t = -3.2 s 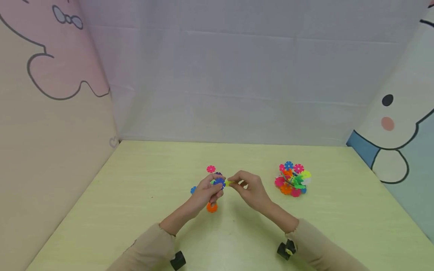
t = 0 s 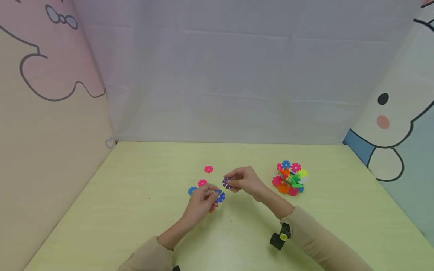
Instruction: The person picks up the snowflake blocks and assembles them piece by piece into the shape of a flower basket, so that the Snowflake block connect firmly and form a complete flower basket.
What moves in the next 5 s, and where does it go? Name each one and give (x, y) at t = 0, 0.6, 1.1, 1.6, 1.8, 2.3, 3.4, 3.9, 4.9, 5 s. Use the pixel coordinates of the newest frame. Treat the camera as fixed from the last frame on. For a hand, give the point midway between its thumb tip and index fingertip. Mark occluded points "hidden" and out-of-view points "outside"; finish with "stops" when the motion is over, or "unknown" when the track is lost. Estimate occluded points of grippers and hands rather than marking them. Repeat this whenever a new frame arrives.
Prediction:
dark blue snowflake block: (220, 196) (195, 183) (193, 187) (205, 193) (210, 194) (214, 196) (212, 203) (196, 193) (200, 198) (203, 200)
yellow snowflake block: (224, 190) (198, 177) (197, 180) (209, 185) (213, 187) (218, 189) (217, 195) (201, 185) (204, 189) (207, 190)
purple snowflake block: (228, 183) (201, 169) (200, 173) (212, 178) (217, 180) (223, 183) (222, 189) (205, 178) (208, 181) (211, 183)
green snowflake block: (212, 187) (212, 187) (211, 189) (225, 178) (228, 178) (231, 182) (230, 187) (213, 175) (215, 177) (218, 179)
orange snowflake block: (212, 208) (212, 208) (212, 208) (212, 208) (212, 208) (212, 208) (212, 208) (212, 208) (222, 202) (229, 191)
left hand: (218, 193) (193, 182) (190, 185) (202, 191) (207, 192) (212, 192) (219, 186) (202, 175) (205, 178) (208, 180)
right hand: (225, 181) (215, 178) (210, 190) (223, 178) (227, 179) (228, 183) (227, 188) (222, 184) (219, 200) (226, 190)

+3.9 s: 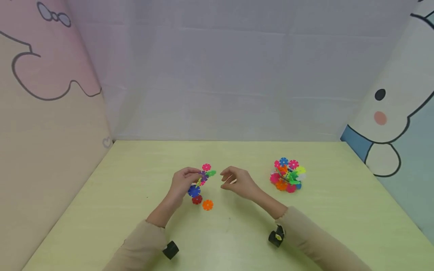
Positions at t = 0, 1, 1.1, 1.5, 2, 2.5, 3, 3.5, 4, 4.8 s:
dark blue snowflake block: (194, 191) (198, 196) (201, 198) (208, 201) (207, 204) (208, 206) (185, 204) (172, 207) (181, 208) (204, 213)
yellow snowflake block: (199, 184) (202, 187) (205, 188) (212, 192) (212, 195) (213, 197) (189, 195) (176, 198) (185, 198) (206, 203)
purple snowflake block: (203, 177) (206, 180) (208, 182) (217, 185) (217, 188) (217, 190) (193, 189) (180, 191) (189, 191) (209, 194)
green snowflake block: (211, 173) (213, 176) (216, 178) (225, 182) (225, 186) (225, 188) (199, 185) (186, 187) (195, 187) (214, 188)
orange snowflake block: (207, 205) (220, 201) (227, 190) (234, 179) (233, 183) (232, 185) (207, 182) (192, 184) (202, 184) (221, 184)
pink snowflake block: (206, 167) (206, 167) (206, 167) (206, 167) (206, 167) (206, 167) (206, 167) (206, 167) (215, 182) (231, 184)
left hand: (200, 174) (203, 176) (206, 178) (215, 182) (215, 185) (216, 186) (191, 186) (177, 188) (186, 188) (206, 192)
right hand: (219, 182) (217, 198) (224, 188) (234, 177) (232, 181) (231, 182) (216, 170) (204, 167) (214, 181) (230, 185)

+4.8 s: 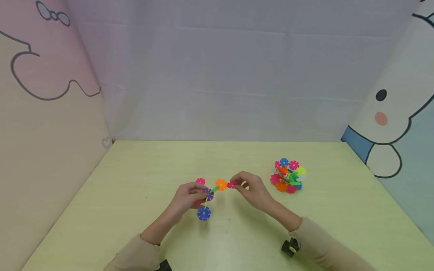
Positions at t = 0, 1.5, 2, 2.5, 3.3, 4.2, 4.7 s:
dark blue snowflake block: (204, 214) (205, 207) (203, 214) (192, 210) (175, 202) (198, 211) (202, 214)
yellow snowflake block: (206, 203) (207, 197) (204, 204) (193, 200) (175, 192) (200, 201) (203, 204)
purple snowflake block: (209, 195) (209, 190) (207, 195) (195, 191) (176, 185) (203, 192) (205, 195)
green snowflake block: (214, 189) (215, 183) (212, 188) (201, 184) (181, 177) (209, 185) (210, 188)
orange snowflake block: (221, 184) (221, 178) (220, 183) (207, 179) (187, 172) (215, 181) (216, 182)
pink snowflake block: (231, 185) (229, 178) (226, 183) (215, 178) (195, 171) (224, 181) (225, 182)
red snowflake block: (197, 201) (197, 201) (197, 201) (197, 201) (201, 203) (234, 180) (234, 182)
left hand: (206, 192) (209, 183) (214, 180) (202, 177) (182, 171) (211, 179) (211, 181)
right hand: (230, 185) (228, 179) (225, 183) (217, 180) (201, 201) (233, 177) (232, 179)

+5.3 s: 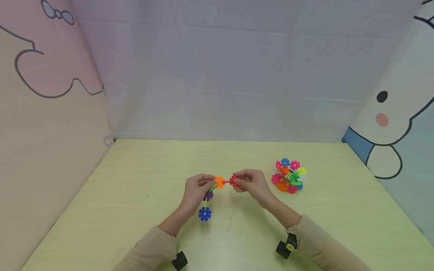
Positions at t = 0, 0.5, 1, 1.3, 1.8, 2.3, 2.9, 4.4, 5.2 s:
dark blue snowflake block: (205, 214) (181, 204) (172, 202) (178, 204) (200, 207) (202, 211) (206, 214) (222, 223) (222, 229)
yellow snowflake block: (206, 204) (181, 195) (172, 193) (178, 195) (200, 197) (203, 201) (206, 204) (217, 217) (216, 221)
purple snowflake block: (207, 195) (182, 187) (172, 185) (178, 187) (202, 189) (204, 193) (206, 195) (212, 211) (210, 212)
green snowflake block: (213, 187) (187, 179) (176, 177) (183, 179) (207, 181) (208, 184) (210, 187) (214, 201) (212, 203)
orange snowflake block: (220, 182) (193, 173) (181, 172) (188, 173) (213, 176) (215, 178) (216, 181) (215, 193) (214, 194)
pink snowflake block: (227, 181) (200, 173) (189, 170) (196, 172) (221, 174) (223, 177) (223, 178) hidden hidden
red snowflake block: (235, 181) (208, 171) (196, 168) (203, 170) (229, 174) (231, 177) (231, 176) (226, 179) (226, 180)
pink snowflake block: (202, 181) (202, 181) (201, 181) (208, 187) (240, 181) (241, 181) (241, 179) (235, 179) (233, 179)
left hand: (215, 181) (188, 172) (176, 171) (184, 172) (208, 174) (210, 177) (211, 179) (224, 178) (223, 179)
right hand: (232, 179) (220, 173) (199, 182) (206, 185) (238, 180) (239, 181) (239, 180) (235, 181) (230, 181)

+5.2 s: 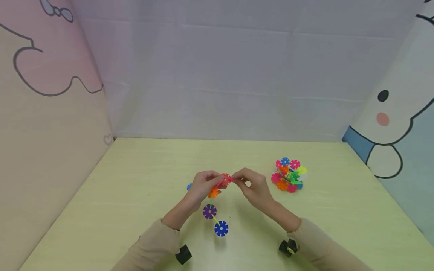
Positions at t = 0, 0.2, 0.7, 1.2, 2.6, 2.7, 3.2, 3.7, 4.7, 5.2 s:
dark blue snowflake block: (221, 228) (218, 225) (187, 209) (181, 211) (207, 223) (202, 223) (204, 223) (212, 201) (209, 187) (204, 184)
yellow snowflake block: (215, 220) (212, 218) (180, 203) (174, 205) (202, 215) (197, 214) (200, 215) (209, 195) (208, 184) (207, 178)
purple snowflake block: (210, 212) (207, 210) (174, 198) (167, 200) (197, 207) (193, 207) (195, 208) (207, 188) (213, 173) (208, 170)
green snowflake block: (212, 202) (207, 201) (173, 189) (167, 190) (197, 198) (195, 197) (198, 199) (206, 189) (220, 170) (216, 168)
orange snowflake block: (214, 193) (209, 193) (174, 180) (168, 182) (200, 191) (199, 189) (202, 191) (211, 173) (227, 167) (223, 164)
pink snowflake block: hidden hidden hidden hidden hidden hidden hidden (219, 170) (236, 170) (231, 167)
red snowflake block: (225, 179) (219, 179) (183, 166) (177, 168) (212, 177) (212, 177) (214, 180) (226, 167) (244, 173) (238, 169)
pink snowflake block: (233, 178) (228, 178) (192, 164) (186, 166) (221, 177) (221, 179) (222, 182) (234, 171) (238, 174) (241, 176)
light blue snowflake block: (191, 187) (191, 187) (191, 187) (192, 188) (229, 179) (229, 181) (231, 183) (241, 176) (248, 189) (244, 183)
left hand: (223, 178) (216, 177) (181, 165) (174, 166) (209, 175) (209, 176) (212, 178) (213, 176) (214, 173) (208, 171)
right hand: (230, 181) (226, 179) (206, 181) (190, 188) (228, 177) (228, 178) (229, 181) (240, 174) (240, 173) (268, 162)

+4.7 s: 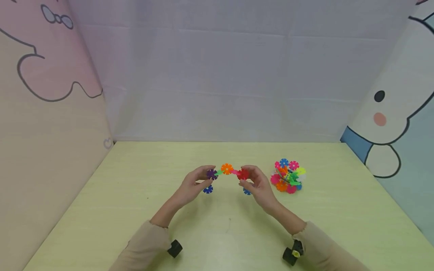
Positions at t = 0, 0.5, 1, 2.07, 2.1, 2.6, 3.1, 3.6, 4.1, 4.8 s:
dark blue snowflake block: (208, 189) (203, 186) (201, 187) (205, 180) (206, 180) (205, 180) (212, 179) (216, 175) (219, 175) (220, 176)
yellow snowflake block: (207, 185) (206, 180) hidden hidden hidden hidden (214, 172) (217, 169) (220, 170) (222, 172)
purple snowflake block: (212, 175) (208, 172) (204, 174) (206, 167) (207, 167) (206, 166) (215, 164) (219, 162) (222, 163) (224, 166)
green snowflake block: (220, 172) (215, 169) (211, 172) (213, 164) (214, 164) (213, 163) (222, 161) (225, 160) (228, 162) (231, 168)
orange snowflake block: (227, 169) (222, 165) (219, 168) (220, 159) (221, 159) (220, 159) (228, 157) (232, 158) (235, 159) (239, 167)
pink snowflake block: (235, 172) (230, 169) (227, 171) (228, 161) (229, 161) (228, 160) (237, 159) (240, 161) (243, 164) (246, 172)
red snowflake block: (243, 175) (237, 171) (234, 174) (236, 162) (237, 162) (236, 161) (244, 162) (247, 164) (250, 167) (252, 177)
pink snowflake block: (238, 176) (240, 178) (237, 180) (240, 169) (241, 169) (239, 167) (248, 169) (250, 171) (252, 176) (253, 185)
light blue snowflake block: (248, 190) (243, 184) (240, 187) (244, 175) (244, 175) (243, 173) (250, 176) (253, 179) (255, 182) (254, 191)
multicolored snowflake basket base: (288, 176) (288, 176) (290, 176) (235, 194) stops
left hand: (213, 175) (208, 172) (205, 174) (207, 167) (207, 167) (207, 166) (210, 175) (213, 172) (215, 172) (217, 174)
right hand: (239, 175) (267, 163) (295, 169) (238, 181) (237, 181) (243, 176) (249, 175) (252, 177) (254, 182) (253, 193)

